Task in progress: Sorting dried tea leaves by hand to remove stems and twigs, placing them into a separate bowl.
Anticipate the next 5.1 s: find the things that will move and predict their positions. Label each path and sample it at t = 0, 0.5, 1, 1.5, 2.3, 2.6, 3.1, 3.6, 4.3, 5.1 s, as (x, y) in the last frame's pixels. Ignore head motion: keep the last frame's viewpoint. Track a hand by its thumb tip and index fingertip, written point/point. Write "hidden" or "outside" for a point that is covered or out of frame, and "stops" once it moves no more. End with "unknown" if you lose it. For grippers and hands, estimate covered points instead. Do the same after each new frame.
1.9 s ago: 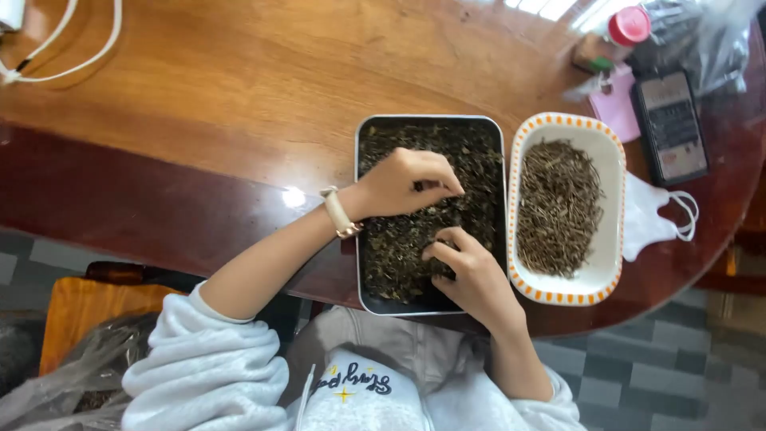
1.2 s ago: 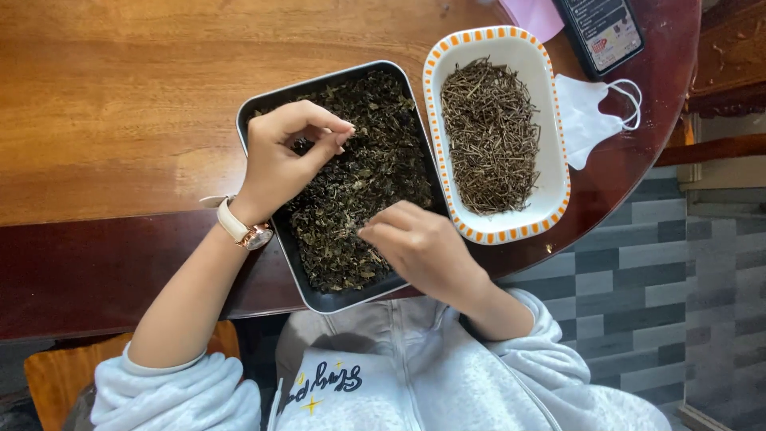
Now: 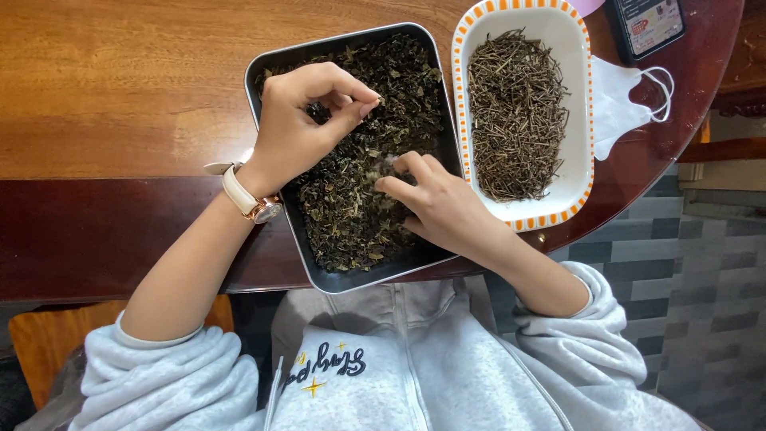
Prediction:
small pale tea sprig: (378, 101) (376, 98) (372, 92) (373, 95) (388, 146) (387, 147) (372, 110) (365, 91) stops
left hand: (372, 101)/(373, 102) (369, 98)/(371, 99) (366, 92)/(367, 94) (365, 95)/(368, 93) (388, 152)/(387, 143) (386, 153)/(383, 142) (374, 114)/(366, 106) (367, 97)/(356, 89) stops
right hand: (414, 213)/(384, 185) (405, 171)/(369, 156) (345, 218)/(333, 200) (382, 164)/(376, 159) (398, 144)/(403, 145) (392, 151)/(397, 153) (383, 144)/(384, 134) (378, 154)/(375, 149) (376, 165)/(387, 168) (386, 158)/(384, 160)

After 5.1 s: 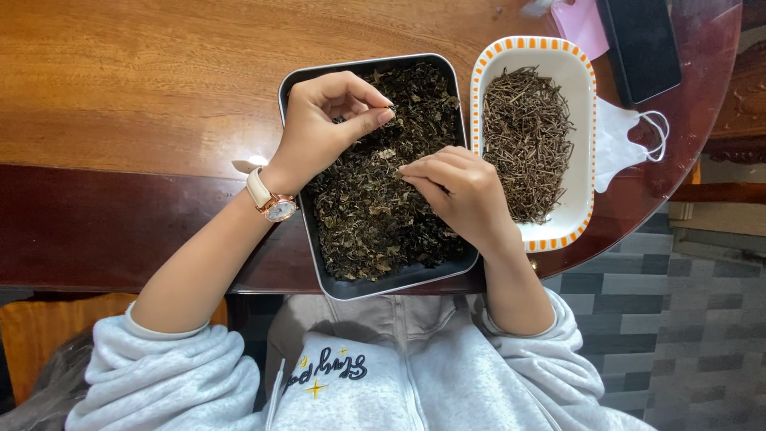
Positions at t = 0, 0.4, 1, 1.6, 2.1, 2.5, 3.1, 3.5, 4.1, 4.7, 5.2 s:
small pale tea sprig: (393, 109) (404, 141) (416, 166) (417, 155) (415, 161) hidden hidden hidden hidden hidden hidden
left hand: (394, 115)/(385, 108) (405, 146)/(402, 131) (415, 170)/(414, 159) (412, 155)/(410, 139) (413, 157)/(411, 143) (379, 154)/(376, 145) (373, 199)/(374, 194) (365, 160)/(364, 157) (378, 154)/(380, 149) (394, 169)/(399, 163) (398, 155)/(401, 151)
right hand: (405, 173)/(403, 175) (426, 151)/(425, 151) (416, 165)/(418, 160) (423, 157)/(427, 156) (420, 158)/(423, 164) (520, 152)/(520, 153) (433, 173)/(431, 136) (395, 213)/(381, 156) (402, 262)/(377, 217) (403, 192)/(389, 183) (365, 256)/(354, 245)

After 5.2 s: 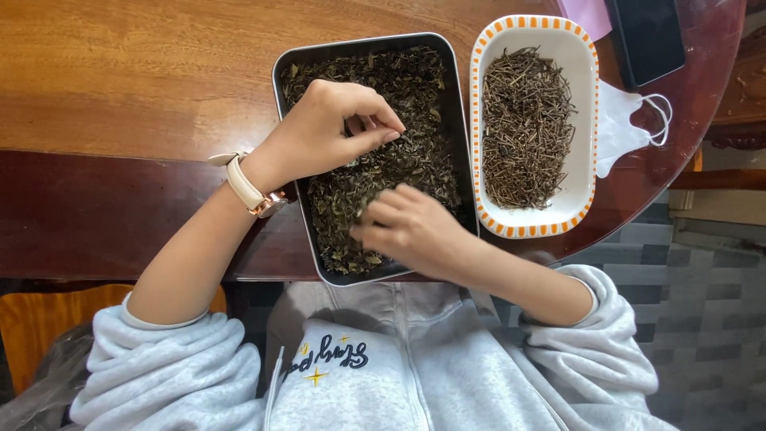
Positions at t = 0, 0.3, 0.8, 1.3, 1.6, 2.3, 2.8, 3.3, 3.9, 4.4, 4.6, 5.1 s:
thin curved tea stem: hidden hidden hidden hidden hidden hidden (388, 195) (414, 161) (424, 162) (428, 173) (427, 173) (397, 108)
left hand: (396, 136)/(399, 132) (396, 133)/(397, 133) (396, 135)/(394, 133) (391, 133)/(390, 133) (390, 132)/(389, 134) (392, 138)/(390, 134) (396, 138)/(391, 134) (409, 169)/(411, 154) (417, 162)/(409, 160) (423, 180)/(415, 173) (424, 180)/(420, 172) (400, 108)/(395, 100)
right hand: (363, 241)/(351, 230) (407, 172)/(402, 180) (367, 218)/(369, 225) (390, 183)/(387, 184) (404, 177)/(399, 177) (385, 190)/(396, 193) (392, 190)/(394, 188) (418, 160)/(427, 161) (435, 158)/(438, 159) (431, 165)/(443, 160) (428, 164)/(438, 161) (400, 195)/(395, 175)

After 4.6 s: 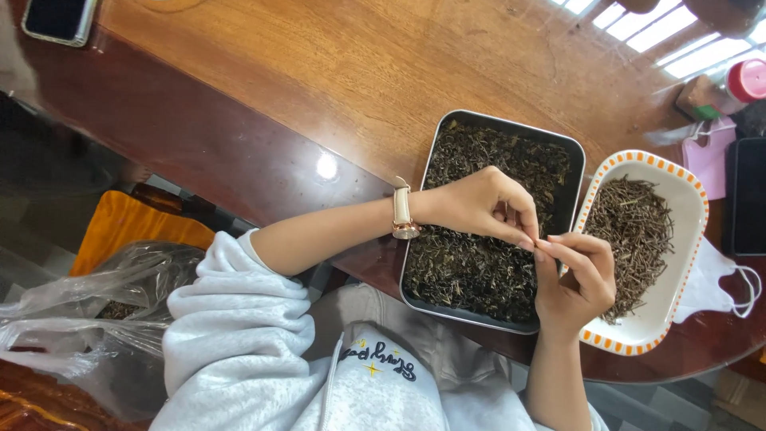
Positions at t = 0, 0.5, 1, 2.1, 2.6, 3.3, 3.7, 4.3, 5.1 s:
thin curved tea stem: (535, 245) (536, 186) (531, 146) (531, 144) (531, 143) (530, 143) (532, 144) (536, 170) (532, 239)
left hand: (535, 250)/(533, 242) (540, 187)/(536, 180) (530, 147)/(521, 148) (528, 142)/(520, 144) (530, 143)/(521, 145) (529, 143)/(520, 145) (530, 144)/(521, 145) (535, 171)/(528, 168) (534, 235)/(530, 236)
right hand: (535, 239)/(544, 240) (507, 253)/(511, 236) (454, 264)/(435, 250) (466, 235)/(472, 239) (421, 263)/(428, 268) (463, 245)/(464, 236) (463, 234)/(464, 249) (523, 238)/(518, 239) (534, 236)/(535, 232)

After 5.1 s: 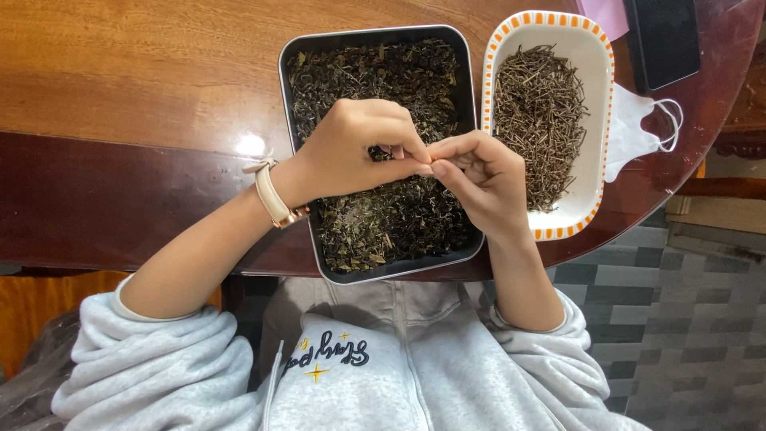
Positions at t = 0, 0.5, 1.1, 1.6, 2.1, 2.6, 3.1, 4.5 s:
short tea stem with leaf: hidden hidden hidden hidden hidden (418, 194) (423, 202) (424, 148)
left hand: (428, 160)/(423, 165) (440, 166)/(428, 156) (384, 193)/(404, 186) (396, 140)/(383, 153) (403, 151)/(388, 161) (422, 183)/(411, 176) (425, 198)/(415, 199) (421, 141)/(410, 144)
right hand: (433, 159)/(433, 154) (438, 171)/(443, 164) (526, 161)/(541, 144) (378, 227)/(387, 220) (388, 219)/(402, 219) (425, 196)/(431, 195) (424, 200)/(427, 191) (403, 208)/(400, 200)

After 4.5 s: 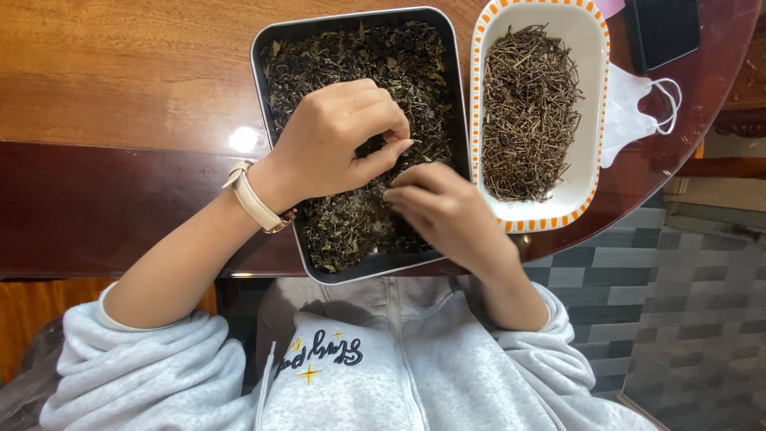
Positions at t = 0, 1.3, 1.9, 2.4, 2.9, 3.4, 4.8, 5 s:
short tea stem with leaf: (412, 141) (411, 146) (425, 172) hidden hidden hidden hidden hidden
left hand: (408, 134)/(396, 137) (409, 137)/(395, 141) (409, 158)/(400, 164) (390, 174)/(380, 171) (373, 180)/(369, 177) (381, 156)/(375, 163) (387, 177)/(388, 166) (388, 182)/(389, 168)
right hand: (393, 203)/(389, 196) (400, 195)/(397, 197) (431, 174)/(434, 174) (494, 145)/(492, 147) (428, 176)/(426, 176) (409, 161)/(410, 169) (403, 174)/(399, 173) (405, 175)/(402, 175)

